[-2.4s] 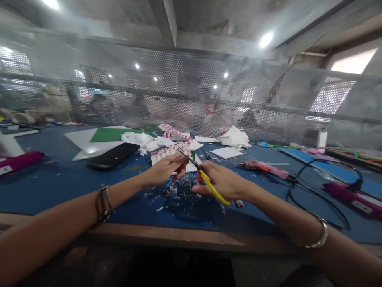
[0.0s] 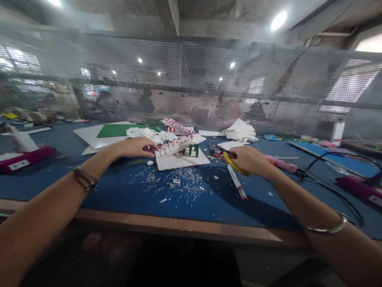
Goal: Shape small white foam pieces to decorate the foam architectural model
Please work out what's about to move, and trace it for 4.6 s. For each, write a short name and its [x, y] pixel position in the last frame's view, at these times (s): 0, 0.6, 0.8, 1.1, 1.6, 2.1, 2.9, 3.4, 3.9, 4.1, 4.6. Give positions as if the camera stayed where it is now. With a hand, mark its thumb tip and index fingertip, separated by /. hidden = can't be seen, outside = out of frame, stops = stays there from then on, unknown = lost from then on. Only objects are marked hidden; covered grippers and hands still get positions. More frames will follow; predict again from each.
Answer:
yellow and red handled scissors: [229, 159] [224, 141] [218, 148] [216, 153] stops
small white foam piece: hidden hidden hidden hidden [206, 155] [208, 158] [191, 134] [182, 139] [187, 139] [190, 143] [195, 145]
pink hot glue gun: [277, 163] [277, 163] [277, 163] [277, 163] [277, 163] [277, 163] [277, 163] [267, 161] [268, 135] [259, 130] [235, 133]
left hand: [155, 156]/[157, 153] [150, 161]/[153, 162] [162, 153]/[165, 149] [191, 155]/[193, 148] [209, 158]/[210, 134] [211, 158]/[212, 150] [192, 136]/[192, 133] [184, 134]/[184, 138] [188, 140]/[189, 141] [191, 143]/[192, 144] [196, 145]/[195, 144]
right hand: [222, 157]/[232, 164] [220, 140]/[225, 141] [211, 143]/[212, 140] [220, 136]/[219, 140] [206, 161]/[198, 152] [205, 161]/[205, 160] [215, 154]/[211, 141] [268, 155]/[291, 164] [274, 141]/[277, 148] [259, 141]/[269, 144] [233, 149]/[239, 143]

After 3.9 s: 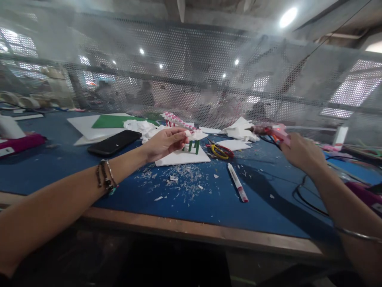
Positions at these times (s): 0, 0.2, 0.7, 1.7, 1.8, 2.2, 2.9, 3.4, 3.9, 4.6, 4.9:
small white foam piece: [187, 134] [191, 138] [197, 141] [198, 142] [198, 142] [198, 142] [198, 141] [193, 139] [190, 143] [199, 154] [199, 154]
pink hot glue gun: [275, 134] [267, 128] [241, 129] [237, 129] [237, 129] [237, 130] [238, 129] [246, 129] [257, 158] [264, 160] [264, 160]
left hand: [189, 135]/[190, 136] [192, 138]/[193, 139] [197, 141]/[197, 140] [200, 146]/[201, 141] [200, 146]/[201, 141] [199, 146]/[198, 140] [200, 144]/[198, 141] [194, 142]/[192, 139] [190, 150]/[191, 145] [199, 175]/[205, 160] [198, 177]/[207, 158]
right hand: [280, 141]/[284, 148] [265, 140]/[276, 143] [237, 147]/[244, 140] [239, 147]/[244, 137] [240, 147]/[244, 137] [242, 146]/[244, 140] [238, 147]/[245, 140] [246, 145]/[254, 147] [256, 158]/[274, 163] [202, 171]/[192, 172] [203, 174]/[192, 175]

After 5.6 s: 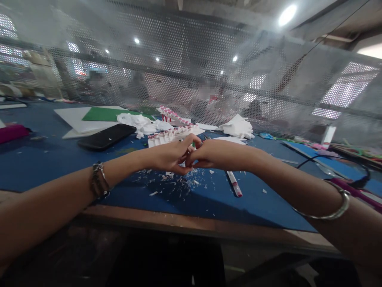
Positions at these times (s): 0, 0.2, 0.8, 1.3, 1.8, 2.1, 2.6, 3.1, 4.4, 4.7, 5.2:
small white foam piece: [192, 149] [190, 152] [189, 149] [186, 145] [184, 147] [182, 147] [182, 147] hidden hidden hidden hidden
white foam staircase model with green pillars: [174, 137] [174, 137] [174, 144] [176, 145] [177, 146] [177, 147] [177, 148] [177, 148] [180, 148] stops
left hand: [190, 170]/[198, 152] [191, 169]/[198, 151] [159, 152]/[164, 125] [167, 152]/[169, 132] [168, 152]/[173, 133] [168, 153]/[172, 134] [168, 154]/[173, 134] stops
right hand: [195, 168]/[187, 170] [194, 166]/[190, 169] [190, 151]/[189, 151] [184, 148]/[183, 148] [186, 148]/[182, 148] [185, 148]/[183, 147] [186, 150]/[182, 149] [184, 149]/[183, 149] [188, 150]/[184, 150] [187, 152]/[181, 153] [188, 152]/[183, 154]

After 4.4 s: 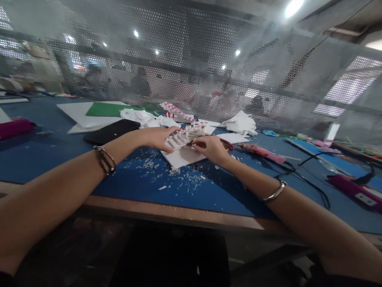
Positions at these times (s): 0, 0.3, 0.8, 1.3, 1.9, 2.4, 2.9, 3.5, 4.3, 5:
white foam staircase model with green pillars: [186, 144] [185, 144] [187, 144] [189, 140] [194, 150] [191, 161] [196, 154] [191, 147] [192, 151] [192, 151]
left hand: [172, 151]/[181, 130] [172, 151]/[180, 130] [173, 152]/[179, 129] [167, 145]/[173, 116] [168, 148]/[182, 121] [172, 148]/[186, 119] [173, 145]/[187, 124] [174, 134]/[176, 136] [179, 149]/[179, 150] [173, 148]/[180, 148]
right hand: [194, 146]/[189, 146] [193, 148]/[187, 149] [194, 148]/[189, 150] [227, 126]/[228, 122] [224, 130]/[223, 136] [214, 145]/[201, 135] [208, 145]/[201, 137] [205, 142]/[204, 135] [204, 147]/[200, 140] [204, 148]/[200, 140]

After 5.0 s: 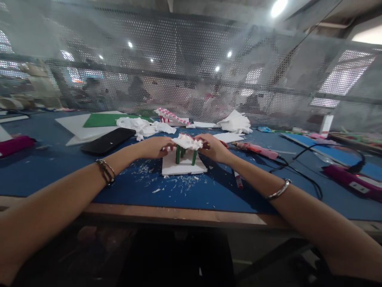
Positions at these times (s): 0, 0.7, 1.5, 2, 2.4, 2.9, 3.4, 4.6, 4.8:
white foam staircase model with green pillars: [185, 153] [189, 152] [195, 144] [197, 140] [192, 141] [177, 123] [169, 133] [172, 134] [172, 134]
white paper sheet: [205, 125] [205, 125] [205, 125] [205, 125] [205, 125] [205, 125] [205, 125] [197, 119] [197, 120]
left hand: [166, 151]/[173, 151] [158, 136]/[164, 127] [162, 131]/[167, 133] [175, 145]/[174, 140] [156, 114]/[168, 129] [150, 125]/[152, 123] [154, 135]/[153, 134] [157, 139]/[160, 142] [158, 140]/[160, 142]
right hand: [196, 149]/[192, 142] [200, 145]/[195, 137] [205, 143]/[204, 131] [208, 136]/[204, 126] [205, 138]/[203, 126] [220, 126]/[214, 119] [236, 123]/[235, 123] [196, 124]/[197, 123] [196, 124]/[197, 123]

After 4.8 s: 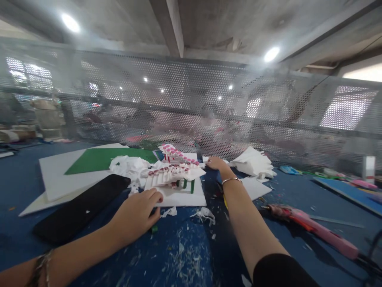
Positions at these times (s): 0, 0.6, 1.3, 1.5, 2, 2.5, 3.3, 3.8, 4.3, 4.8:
white paper sheet: [209, 162] [211, 161] [223, 151] [217, 174] [186, 239] [186, 266] outside [205, 285] outside outside
left hand: [157, 206]/[160, 206] [156, 205]/[160, 206] [171, 202]/[170, 189] [196, 209]/[196, 157] [172, 195]/[172, 196] [178, 216]/[182, 213] [175, 241]/[190, 235] [188, 278]/[192, 234] [163, 253]/[178, 244] outside
right hand: [206, 165]/[207, 162] [209, 158]/[210, 156] [226, 134]/[223, 136] [213, 150]/[211, 151] [254, 188]/[257, 206] [236, 235]/[252, 245] [232, 278]/[208, 253] [213, 286]/[213, 232] [223, 256]/[205, 246] outside

